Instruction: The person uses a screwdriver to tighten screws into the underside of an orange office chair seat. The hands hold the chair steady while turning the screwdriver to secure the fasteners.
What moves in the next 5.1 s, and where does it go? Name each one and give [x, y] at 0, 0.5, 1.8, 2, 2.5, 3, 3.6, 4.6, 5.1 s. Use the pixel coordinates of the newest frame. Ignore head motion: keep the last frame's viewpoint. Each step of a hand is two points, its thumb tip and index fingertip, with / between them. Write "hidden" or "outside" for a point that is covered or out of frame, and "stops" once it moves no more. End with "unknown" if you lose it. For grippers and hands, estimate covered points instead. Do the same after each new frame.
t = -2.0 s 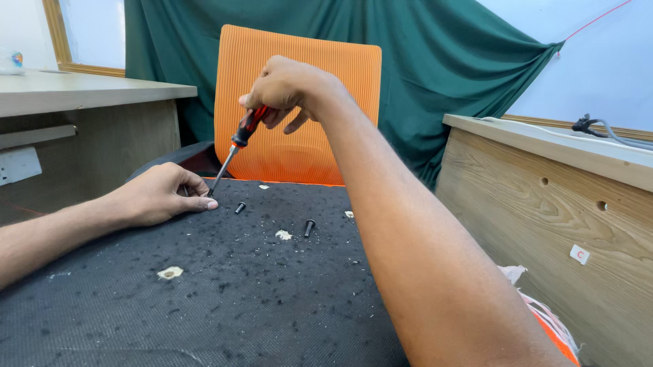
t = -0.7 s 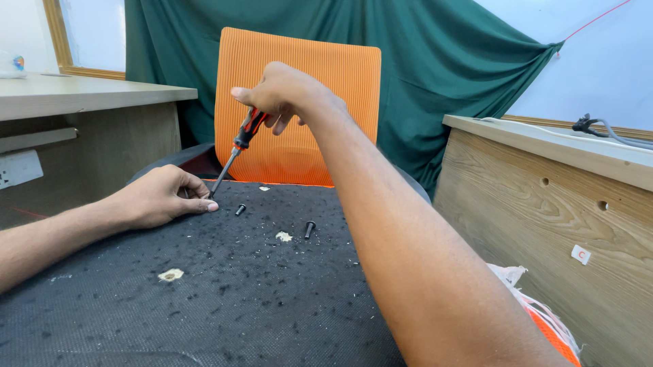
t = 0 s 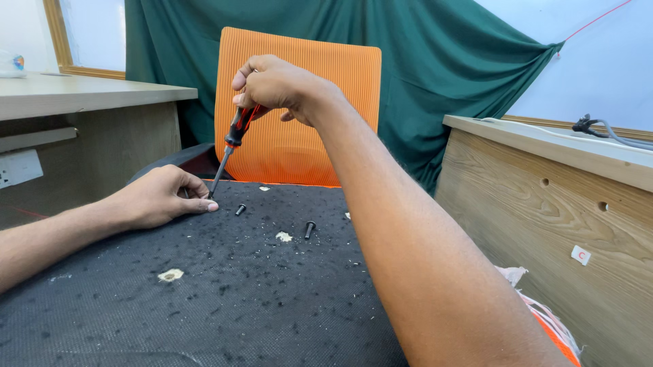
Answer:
right hand: [231, 95]/[236, 89] [234, 98]/[239, 90] [244, 94]/[239, 89] [234, 84]/[262, 105] [229, 84]/[261, 108] [233, 89]/[256, 107] [223, 96]/[226, 90] [224, 89]/[239, 96] [217, 86]/[239, 97]

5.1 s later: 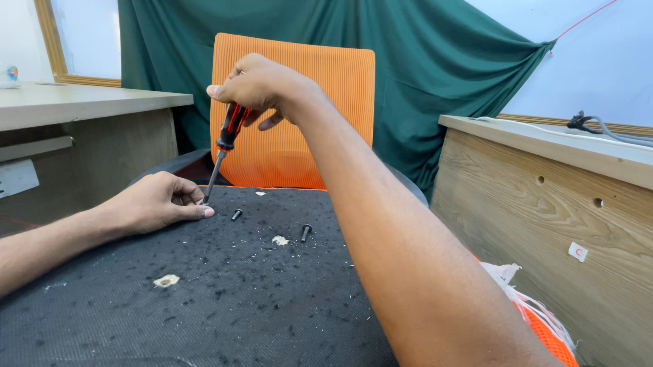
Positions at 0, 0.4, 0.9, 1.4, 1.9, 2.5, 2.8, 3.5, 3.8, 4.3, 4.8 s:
red and black screwdriver: [225, 142] [226, 141] [226, 141] [228, 141] [232, 142] [235, 142] [239, 142] [228, 141] stops
right hand: [212, 91]/[234, 102] [222, 102]/[223, 95] [218, 97]/[221, 91] [219, 95]/[237, 105] [225, 99]/[245, 108] [231, 106]/[248, 114] [236, 99]/[266, 114] [220, 88]/[220, 91] [230, 99]/[253, 116] [225, 94]/[228, 88] [220, 91]/[237, 106]

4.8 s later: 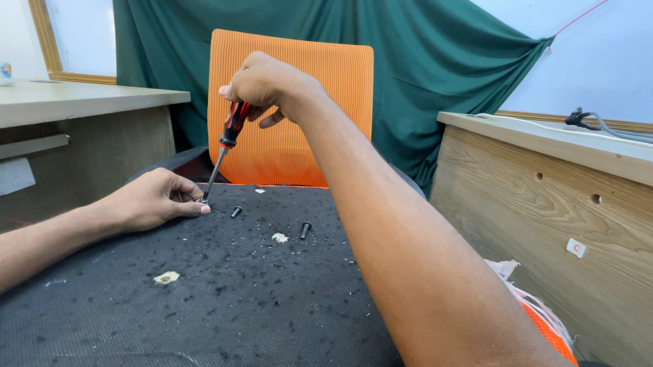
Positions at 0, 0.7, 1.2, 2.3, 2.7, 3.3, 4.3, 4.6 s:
right hand: [216, 88]/[234, 103] [212, 87]/[230, 89] [214, 88]/[232, 89] [224, 87]/[244, 103] [231, 93]/[222, 83] [223, 95]/[239, 100] [234, 97]/[252, 108] [227, 99]/[235, 102]

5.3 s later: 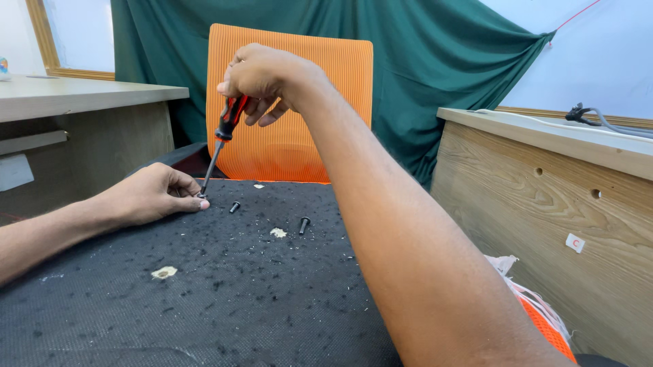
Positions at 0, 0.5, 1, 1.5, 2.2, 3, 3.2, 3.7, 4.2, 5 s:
right hand: [219, 86]/[230, 96] [221, 82]/[227, 84] [226, 85]/[240, 94] [220, 73]/[255, 102] [230, 83]/[233, 87] [223, 92]/[244, 103] [194, 72]/[215, 87] [217, 84]/[231, 85] [208, 82]/[236, 92] [213, 77]/[224, 90]

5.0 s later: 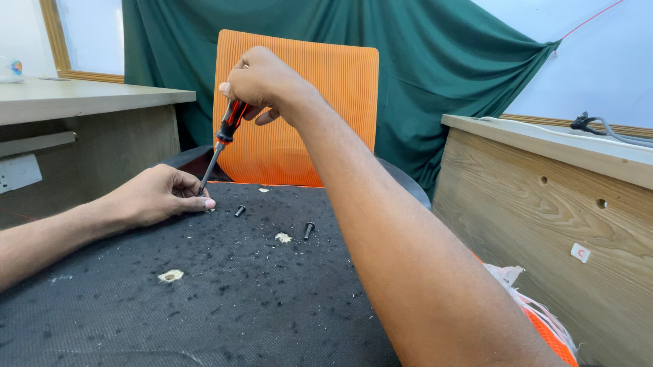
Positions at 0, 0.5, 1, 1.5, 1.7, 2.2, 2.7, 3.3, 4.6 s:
red and black screwdriver: [225, 134] [301, 126] [287, 152] [238, 151] [208, 146] [217, 134] [235, 134] [320, 172] [331, 192]
black screw: [205, 197] [217, 200] [229, 203] [242, 207] stops
left hand: [215, 205]/[198, 214] [233, 192]/[201, 207] [250, 202]/[236, 202] [128, 189]/[130, 191] [129, 193]/[137, 195] [188, 193]/[191, 187] [213, 185]/[212, 182] [240, 183]/[231, 185] [284, 215]/[262, 219]
right hand: [222, 82]/[232, 95] [292, 69]/[314, 82] [287, 104]/[302, 116] [252, 100]/[269, 117] [213, 101]/[233, 96] [209, 91]/[237, 91] [223, 108]/[237, 123] [319, 134]/[322, 153] [341, 158]/[336, 171]

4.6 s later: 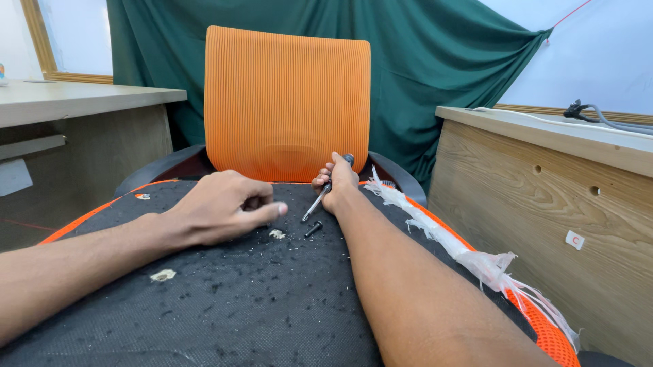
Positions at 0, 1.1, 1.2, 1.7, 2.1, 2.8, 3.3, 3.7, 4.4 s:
red and black screwdriver: [328, 188] [360, 177] [357, 176] [323, 180] [316, 175] [326, 157] [304, 150] [295, 140] [277, 128]
chair seat with black underside and orange edge: [249, 271] [245, 273] [247, 274] [249, 285] [250, 278] [252, 275] [248, 279] [252, 275] [252, 275]
black screw: [313, 228] [313, 228] [313, 228] [313, 228] [313, 228] [313, 228] [307, 188] [261, 176] hidden
left hand: [279, 210]/[257, 215] [237, 171]/[235, 183] [234, 173]/[233, 190] [222, 172]/[230, 194] [251, 141]/[257, 163] [253, 165]/[260, 167] [218, 181]/[215, 183] [239, 177]/[246, 176] [264, 173]/[268, 170]
right hand: [336, 153]/[331, 166] [382, 145]/[365, 154] [377, 144]/[359, 157] [339, 145]/[324, 163] [335, 143]/[314, 156] [325, 147]/[326, 149] [292, 150]/[309, 148] [280, 143]/[299, 140] [260, 139]/[284, 134]

